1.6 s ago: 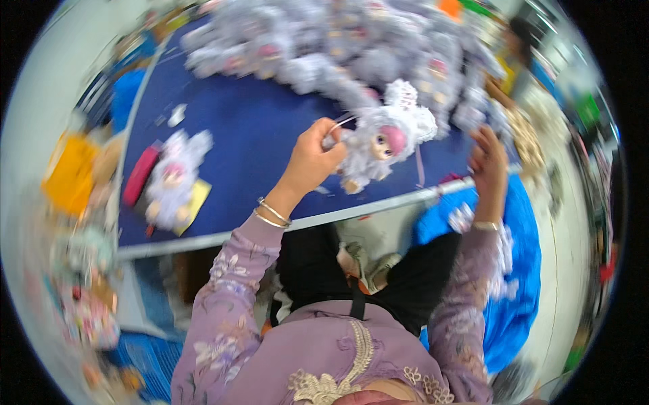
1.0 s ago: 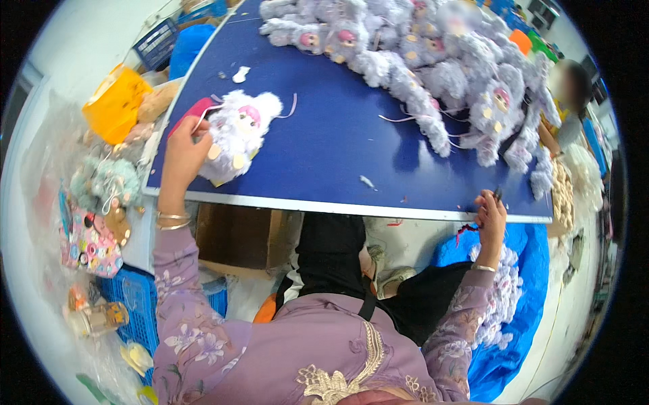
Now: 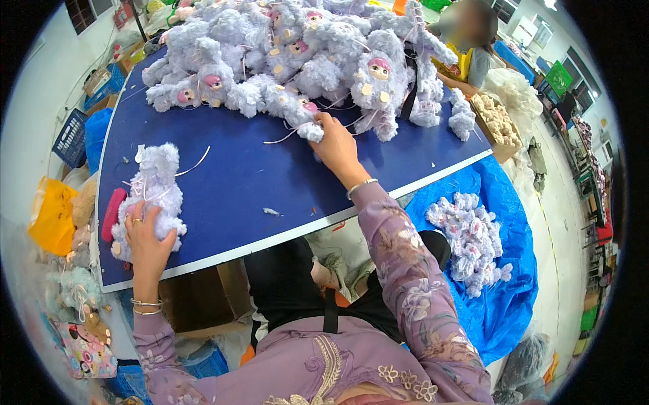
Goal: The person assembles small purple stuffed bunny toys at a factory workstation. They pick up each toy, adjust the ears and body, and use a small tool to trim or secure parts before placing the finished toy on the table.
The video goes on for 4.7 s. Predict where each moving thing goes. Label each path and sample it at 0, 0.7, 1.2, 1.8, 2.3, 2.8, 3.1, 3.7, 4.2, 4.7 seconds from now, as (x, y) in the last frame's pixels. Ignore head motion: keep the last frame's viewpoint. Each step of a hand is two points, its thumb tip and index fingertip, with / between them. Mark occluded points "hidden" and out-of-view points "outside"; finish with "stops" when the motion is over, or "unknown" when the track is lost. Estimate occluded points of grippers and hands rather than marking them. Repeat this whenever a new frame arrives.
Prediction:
purple plush bunny: (294, 107) (312, 138) (298, 175) (327, 168) (328, 171) (331, 178) (335, 182) (339, 186) (336, 183) (339, 187)
thread snips with red cord: hidden (338, 172) (349, 166) (365, 157) (364, 162) (434, 145) hidden hidden hidden (384, 134)
left hand: (166, 230)/(158, 212) (307, 151)/(305, 136) (294, 153)/(295, 142) (333, 186)/(332, 158) (334, 193)/(335, 157) (338, 201)/(334, 162) (338, 207)/(340, 166) (340, 210)/(342, 173) stops
right hand: (314, 134)/(319, 120) (328, 179)/(322, 172) (317, 193)/(311, 154) (330, 172)/(345, 151) (328, 182)/(347, 158) (408, 131)/(408, 128) (349, 128)/(351, 116) (365, 117)/(369, 112) (416, 102)/(412, 115) (379, 140)/(398, 146)

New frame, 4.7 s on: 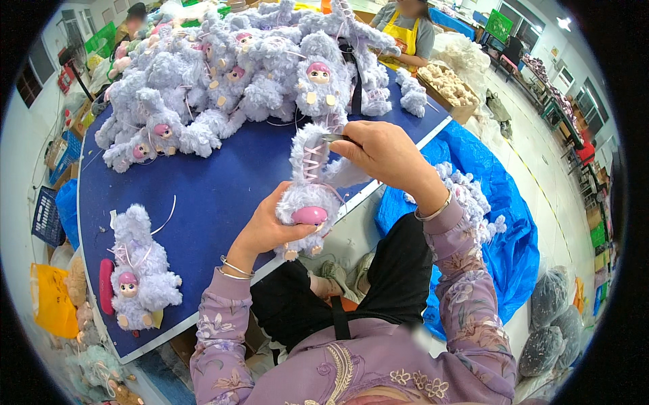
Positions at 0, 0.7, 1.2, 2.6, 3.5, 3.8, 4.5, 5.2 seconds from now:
purple plush bunny: (309, 206) (310, 207) (308, 206) (312, 208) (311, 208) (311, 208) (314, 208) (295, 185)
thread snips with red cord: (340, 139) (334, 134) (345, 129) (335, 134) (345, 142) (343, 140) (359, 114) (342, 145)
left hand: (315, 229)/(309, 192) (316, 232)/(310, 191) (315, 229)/(309, 191) (318, 233)/(312, 194) (319, 233)/(312, 193) (319, 233)/(312, 194) (318, 233)/(313, 191) (307, 204)/(296, 174)
right hand: (335, 147)/(357, 147) (333, 141)/(348, 143) (342, 139)/(354, 144) (333, 144)/(344, 142) (337, 153)/(352, 151) (337, 148)/(349, 147) (354, 130)/(358, 135) (316, 196)/(314, 177)

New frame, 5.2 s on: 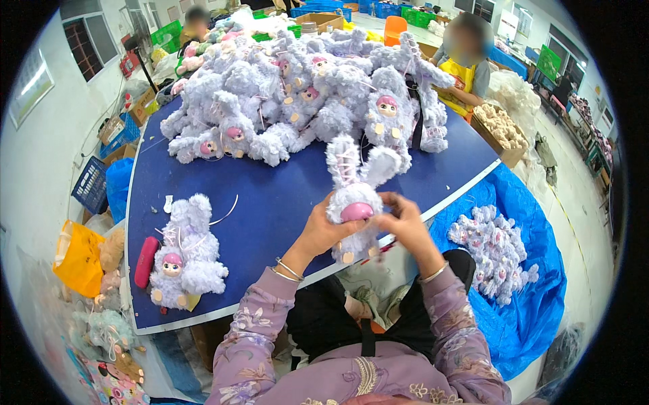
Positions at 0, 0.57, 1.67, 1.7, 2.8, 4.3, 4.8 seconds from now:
purple plush bunny: (355, 205) (356, 194) (360, 182) (358, 181) (360, 194) (347, 200) (351, 200)
thread snips with red cord: (402, 175) (389, 194) (390, 194) (389, 193) hidden (384, 203) (391, 204)
left hand: (363, 224)/(356, 195) (353, 211)/(356, 194) (348, 209)/(357, 201) (346, 207)/(356, 200) (349, 206)/(350, 184) (329, 197)/(353, 205) (333, 195)/(360, 213)
right hand: (372, 217)/(372, 200) (359, 205)/(363, 183) (361, 202)/(364, 188) (361, 199)/(364, 187) (394, 172)/(391, 172) (368, 206)/(370, 221) (374, 203)/(374, 213)

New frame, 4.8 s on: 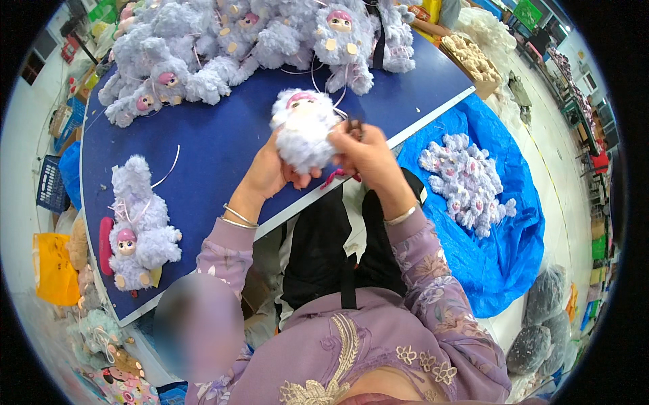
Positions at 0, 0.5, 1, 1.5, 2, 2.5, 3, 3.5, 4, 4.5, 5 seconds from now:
purple plush bunny: (305, 128) (497, 119) hidden hidden hidden hidden hidden hidden hidden hidden hidden
purple plush bunny: (216, 79) (232, 65) (209, 96) (297, 107) (298, 116) (300, 117) (293, 119) (311, 139) (293, 129) (289, 123) (302, 117)
thread snips with red cord: (354, 130) (359, 130) (341, 141) (332, 119) (338, 124) (342, 129) (339, 128) (319, 86) (327, 108) (334, 128) (320, 117)
left hand: (284, 125)/(318, 143) (237, 67)/(225, 51) (215, 107)/(194, 88) (292, 126)/(298, 114) (295, 138)/(301, 122) (311, 133)/(300, 110) (306, 128)/(292, 108) (329, 155)/(319, 129) (274, 104)/(283, 103) (271, 108)/(280, 101) (304, 140)/(312, 127)
right hand: (333, 129)/(335, 140) (340, 130)/(337, 129) (329, 140)/(328, 141) (306, 127)/(311, 114) (318, 128)/(313, 123) (321, 136)/(325, 133) (323, 126)/(323, 123) (302, 98)/(306, 105) (298, 152)/(303, 126) (314, 135)/(314, 131) (304, 127)/(306, 99)

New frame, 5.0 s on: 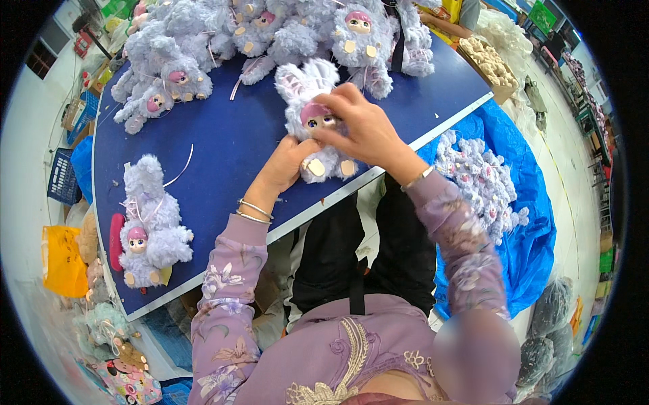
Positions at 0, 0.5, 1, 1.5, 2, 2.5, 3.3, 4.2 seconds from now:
purple plush bunny: (316, 122) (316, 129) (307, 105) (311, 111) (318, 121) (484, 57) hidden hidden
purple plush bunny: hidden hidden hidden hidden hidden hidden (370, 87) (322, 111)
thread snips with red cord: (335, 121) (321, 110) (341, 119) (364, 130) (360, 128) (485, 115) hidden (349, 101)
left hand: (318, 145)/(327, 131) (335, 154)/(330, 131) (300, 125)/(311, 118) (301, 128)/(315, 118) (326, 138)/(308, 114) (307, 129)/(290, 107) (313, 128)/(308, 117) (328, 142)/(311, 108)
right hand: (318, 132)/(321, 103) (315, 115)/(330, 112) (358, 130)/(360, 120) (341, 136)/(342, 141) (339, 136)/(341, 137) (501, 96)/(476, 96) (404, 81)/(400, 87) (313, 128)/(330, 93)

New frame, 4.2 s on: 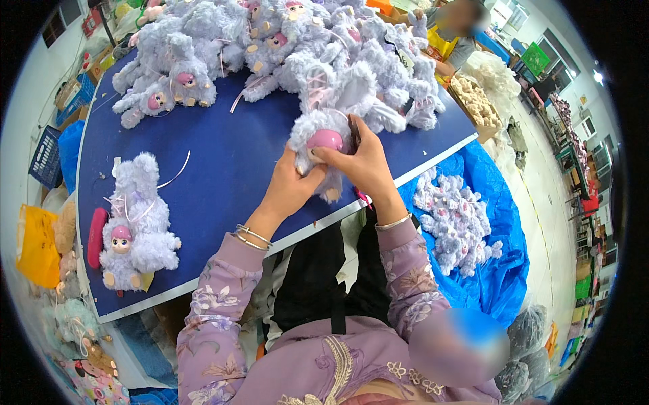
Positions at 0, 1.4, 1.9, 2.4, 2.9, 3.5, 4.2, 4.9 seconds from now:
purple plush bunny: (327, 137) (329, 146) (342, 142) (355, 166) (352, 168) (341, 187) (324, 137) (316, 133)
thread snips with red cord: (354, 132) (364, 149) (419, 135) (412, 90) hidden hidden (361, 160) (349, 178)
left hand: (328, 167)/(316, 133) (316, 160)/(325, 149) (329, 170)/(326, 150) (335, 196)/(338, 165) (333, 193)/(336, 162) (316, 213)/(333, 192) (324, 167)/(322, 154) (306, 150)/(315, 147)
right hand: (318, 152)/(335, 121) (340, 157)/(337, 137) (400, 136)/(390, 125) (383, 98)/(373, 93) (372, 118)/(372, 111) (362, 98)/(371, 96) (341, 160)/(339, 151) (331, 172)/(335, 159)

